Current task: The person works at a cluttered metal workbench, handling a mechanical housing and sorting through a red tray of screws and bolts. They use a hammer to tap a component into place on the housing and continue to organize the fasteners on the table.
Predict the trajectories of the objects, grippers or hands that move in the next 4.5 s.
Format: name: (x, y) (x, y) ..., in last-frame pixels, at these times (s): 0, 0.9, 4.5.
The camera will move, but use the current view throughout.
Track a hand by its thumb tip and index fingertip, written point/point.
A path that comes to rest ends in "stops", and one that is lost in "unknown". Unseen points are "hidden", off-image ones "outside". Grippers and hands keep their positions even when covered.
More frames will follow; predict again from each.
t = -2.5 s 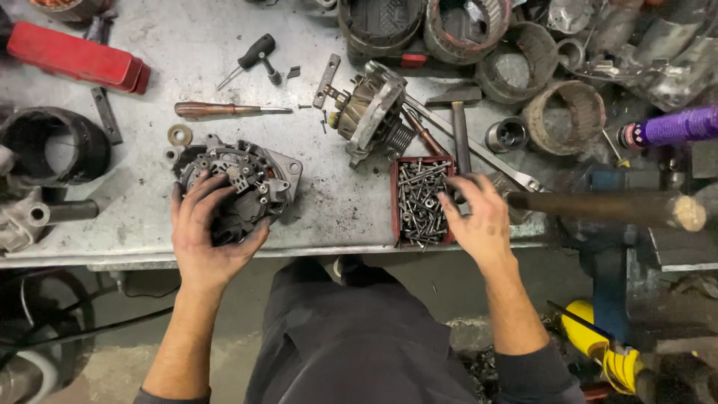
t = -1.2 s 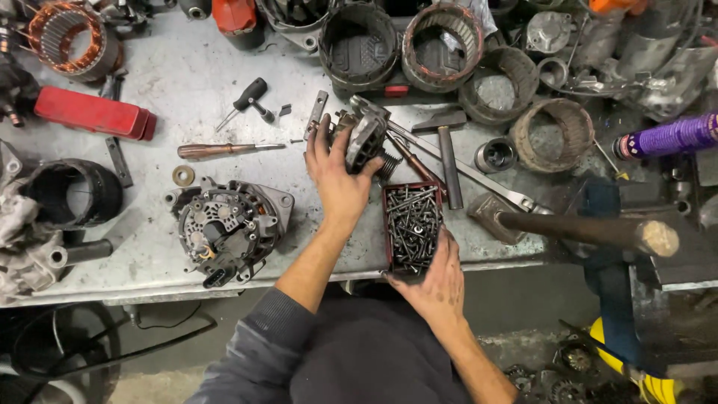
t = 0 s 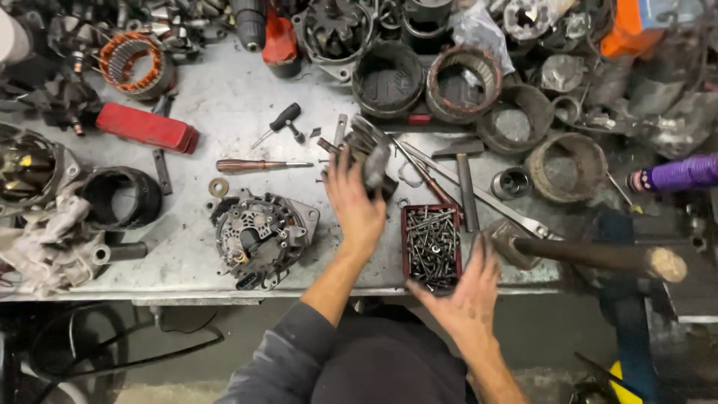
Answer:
alternator front housing with rotor and pulley: (366, 157) (345, 184) (195, 96)
left hand: (380, 189)/(362, 159) (230, 362)/(229, 345) (234, 311)/(226, 296)
right hand: (405, 283)/(482, 236) (333, 154)/(352, 149) (340, 115)/(347, 102)

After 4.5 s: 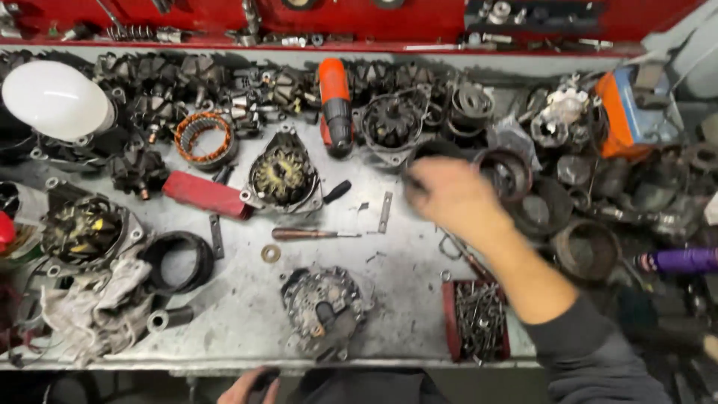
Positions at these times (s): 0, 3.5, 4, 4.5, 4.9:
red tray of screws and bolts: (476, 320) (476, 320) (476, 320) (475, 288) (465, 279)
left hand: (275, 383)/(268, 368) (315, 400)/(311, 386) (477, 359)/(480, 333) (491, 325)/(472, 271) (492, 337)/(494, 265)
right hand: (415, 194)/(414, 182) (561, 282)/(528, 262) (520, 347)/(520, 345) (505, 323)/(503, 312) (495, 309)/(497, 306)

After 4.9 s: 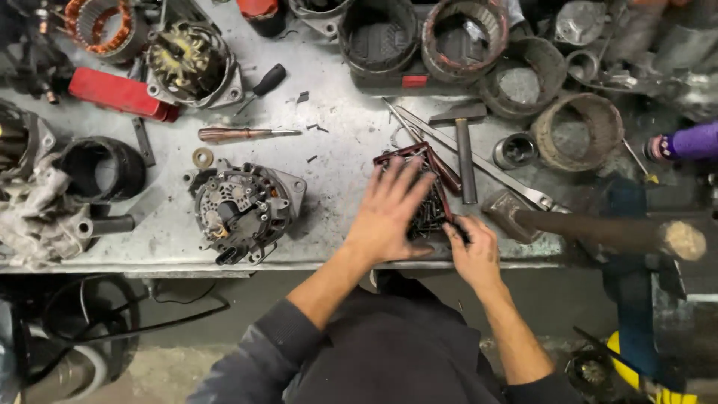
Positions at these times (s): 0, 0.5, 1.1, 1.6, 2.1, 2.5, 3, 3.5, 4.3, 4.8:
red tray of screws and bolts: (413, 191) (418, 190) (416, 190) (420, 191) (417, 192) (417, 192) (410, 193) (381, 187) stops
left hand: (427, 254)/(433, 173) (431, 228)/(438, 174) (429, 224)/(417, 167) (427, 219)/(413, 165) (425, 217)/(412, 166) (425, 216)/(421, 166) (426, 240)/(423, 174) (271, 300)/(248, 273) (242, 253)/(199, 195) (235, 256)/(196, 197)
right hand: (444, 227)/(451, 223) (445, 229)/(454, 222) (442, 188)/(436, 177) (446, 199)/(446, 187) (439, 194)/(441, 183) (459, 182)/(466, 182) (449, 201)/(440, 201) (362, 219)/(355, 213) (196, 237)/(197, 228) (192, 231)/(204, 212)

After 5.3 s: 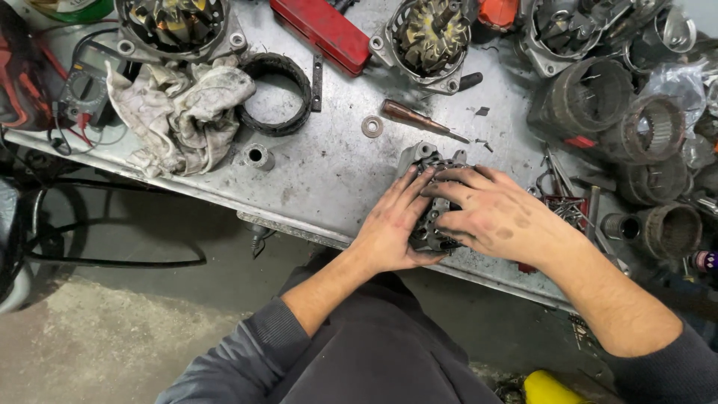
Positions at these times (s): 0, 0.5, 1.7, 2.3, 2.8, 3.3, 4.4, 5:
alternator rear housing with black regulator: (435, 204) (434, 206) (440, 206) (449, 212) stops
left hand: (442, 259)/(437, 189) (442, 258)/(436, 192) (438, 263)/(442, 185) (452, 267)/(462, 188) (454, 260)/(463, 198) (459, 257)/(450, 222) (457, 259)/(447, 217) (446, 267)/(450, 234)
right hand: (445, 237)/(444, 227) (444, 234)/(447, 223) (463, 218)/(460, 198) (494, 246)/(498, 235) (500, 239)/(505, 233) (495, 240)/(498, 233) (485, 242)/(497, 235) (473, 269)/(477, 208)

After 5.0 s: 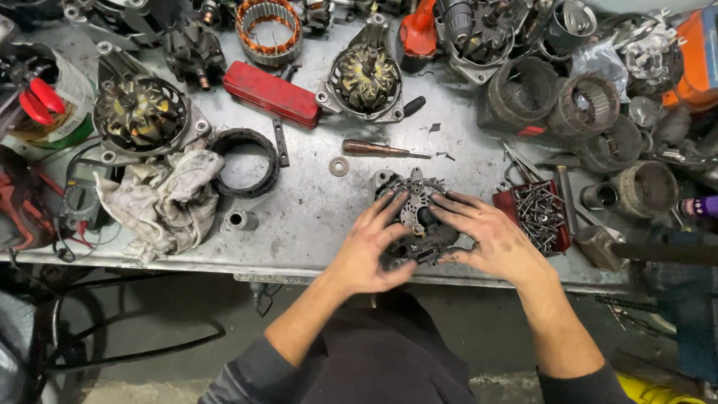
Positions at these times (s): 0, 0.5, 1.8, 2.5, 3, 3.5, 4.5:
alternator rear housing with black regulator: (416, 219) (415, 223) (428, 207) (431, 216) (443, 220) (442, 219) (430, 214)
long wooden-handled screwdriver: (521, 168) (521, 168) (521, 168) (521, 168) (521, 168) (532, 177) (582, 174)
left hand: (416, 269)/(411, 238) (416, 258)/(417, 246) (425, 247)/(427, 234) (426, 253)/(431, 237) (434, 263)/(436, 248) (433, 258)/(440, 246) (430, 255)/(435, 241)
right hand: (437, 264)/(428, 209) (436, 268)/(426, 214) (444, 173)/(445, 162) (440, 263)/(446, 198) (442, 274)/(454, 205) (585, 193)/(594, 171) (615, 186)/(641, 165)

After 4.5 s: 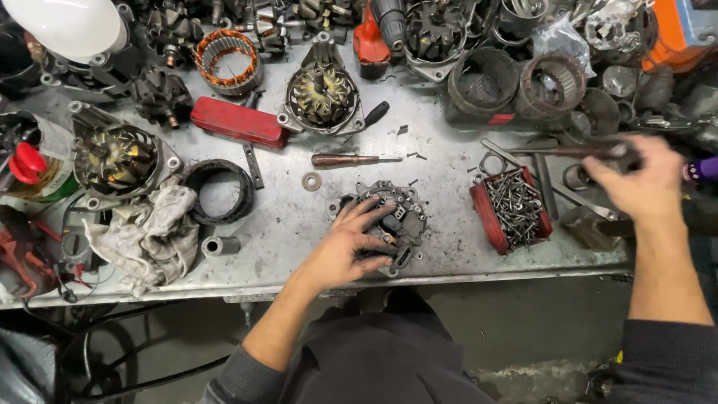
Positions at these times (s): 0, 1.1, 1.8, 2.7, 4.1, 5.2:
long wooden-handled screwdriver: (572, 151) (525, 180) (514, 171) (521, 183) (497, 159) (481, 210)
right hand: (594, 166)/(619, 140) (593, 159)/(528, 154) (508, 175)/(510, 136) (436, 205)/(439, 199) (430, 199)/(435, 192) (409, 242)/(411, 237)

